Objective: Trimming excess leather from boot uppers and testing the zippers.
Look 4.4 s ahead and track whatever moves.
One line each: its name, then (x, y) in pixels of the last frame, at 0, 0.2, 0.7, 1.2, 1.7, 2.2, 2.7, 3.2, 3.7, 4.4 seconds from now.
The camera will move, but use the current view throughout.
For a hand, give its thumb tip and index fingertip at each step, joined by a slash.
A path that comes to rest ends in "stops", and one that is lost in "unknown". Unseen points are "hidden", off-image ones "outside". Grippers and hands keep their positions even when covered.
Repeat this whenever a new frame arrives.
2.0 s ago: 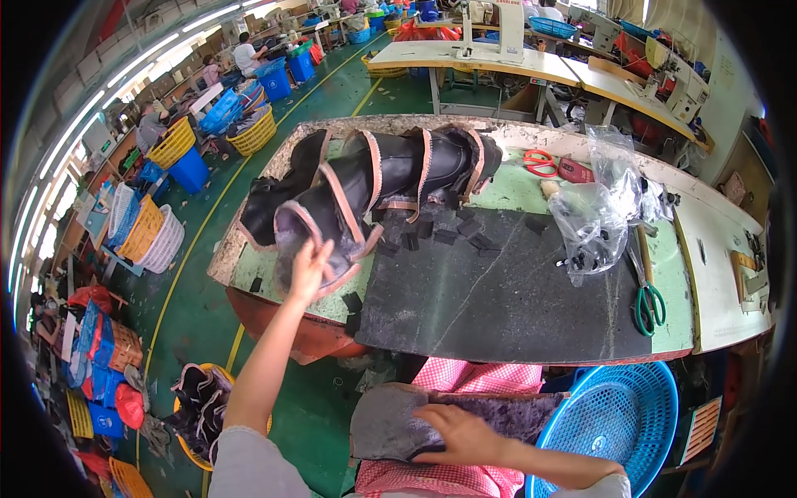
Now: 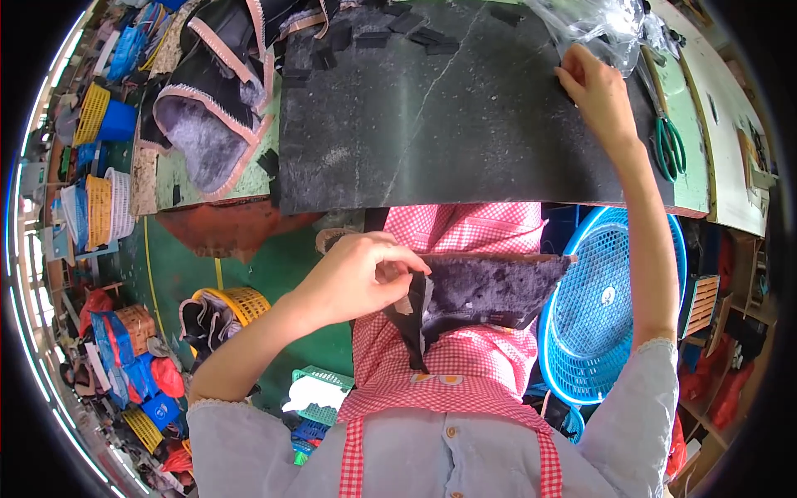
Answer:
black fur-lined boot upper with side zipper: (463, 294) (462, 293) (464, 293) (441, 302) (438, 304) (433, 310) (462, 295) (431, 300) (433, 301) (425, 299)
small black zipper slider: hidden (570, 77) (545, 75) (422, 265) (422, 260) (421, 273) (417, 269) (408, 285) (418, 275) (426, 287)
left hand: (403, 275)/(422, 266) (416, 279)/(413, 278) (414, 277)/(413, 270) (411, 275)/(405, 272) (411, 276)/(405, 271) (412, 273)/(406, 270) (404, 272)/(399, 268) (399, 287)/(395, 284) (406, 274)/(408, 270) (411, 289)/(415, 279)
right hand: (560, 73)/(566, 68) (570, 76)/(572, 71) (544, 76)/(543, 74) (432, 258)/(423, 250) (431, 261)/(425, 248) (434, 287)/(433, 261) (536, 275)/(540, 267) (432, 272)/(436, 240) (450, 266)/(436, 256) (441, 300)/(444, 285)

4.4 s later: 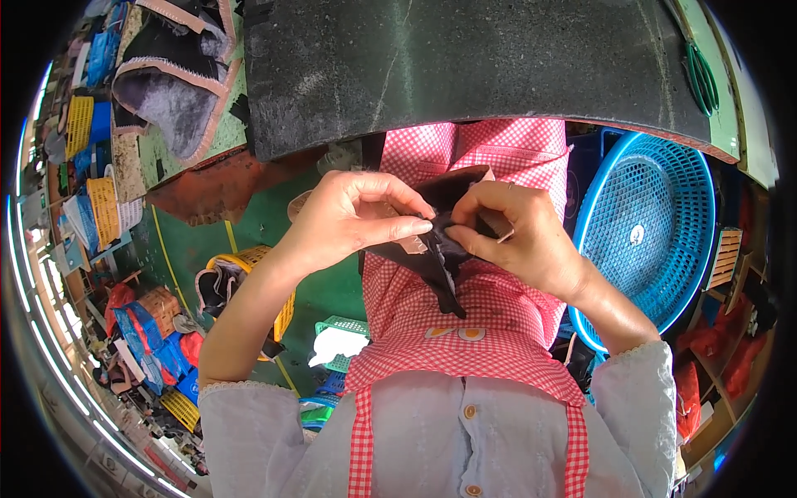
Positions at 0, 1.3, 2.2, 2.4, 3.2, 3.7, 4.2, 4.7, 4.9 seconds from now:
black fur-lined boot upper with side zipper: (438, 239) (435, 242) (438, 240) (454, 225) (381, 90) (515, 200) (498, 24) (427, 53) (421, 54)
small black zipper slider: (438, 225) (446, 223) hidden hidden (427, 168) (488, 132) (606, 72) (478, 108) (471, 108)
left hand: (420, 228)/(424, 216) (427, 224)/(432, 217) (419, 246)/(410, 216) (425, 247)/(413, 218) (365, 196)/(399, 164) (442, 269)/(461, 182) (356, 123)/(318, 93) (437, 152)/(445, 116) (456, 171)/(457, 138)
right hand: (458, 239)/(460, 221) (458, 237)/(465, 210) (450, 272)/(445, 266) (466, 263)/(513, 207) (443, 182)/(447, 159) outside (624, 105)/(664, 72) (489, 120)/(507, 93) (513, 62)/(527, 51)

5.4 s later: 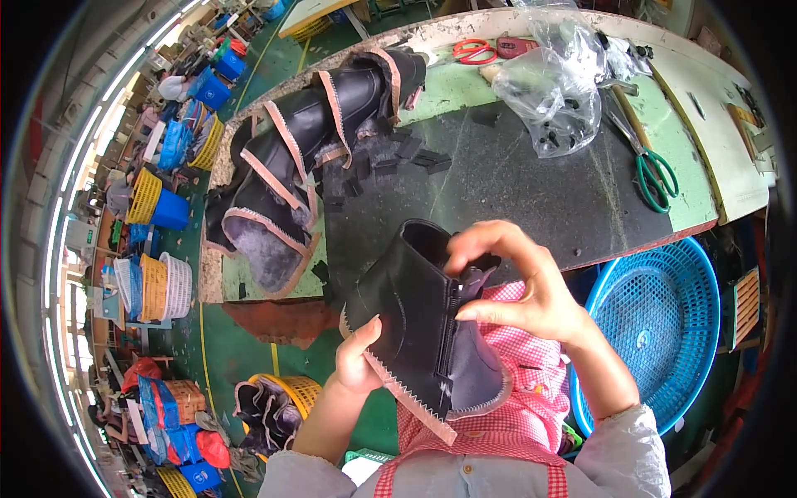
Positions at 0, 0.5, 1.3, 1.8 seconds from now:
black fur-lined boot upper with side zipper: (423, 326) (447, 283) (448, 246) (447, 248)
small black zipper slider: (453, 289) (454, 297) (454, 310) hidden
green-handled scissors: (649, 164) (649, 164) (652, 161) (669, 165)
left hand: (375, 320)/(415, 284) (357, 346)/(412, 272) (388, 235)/(415, 184) (401, 214)/(442, 175)
right hand: (460, 318)/(466, 264) (486, 289)/(521, 267) (665, 180)/(664, 158) (645, 189)/(650, 181)

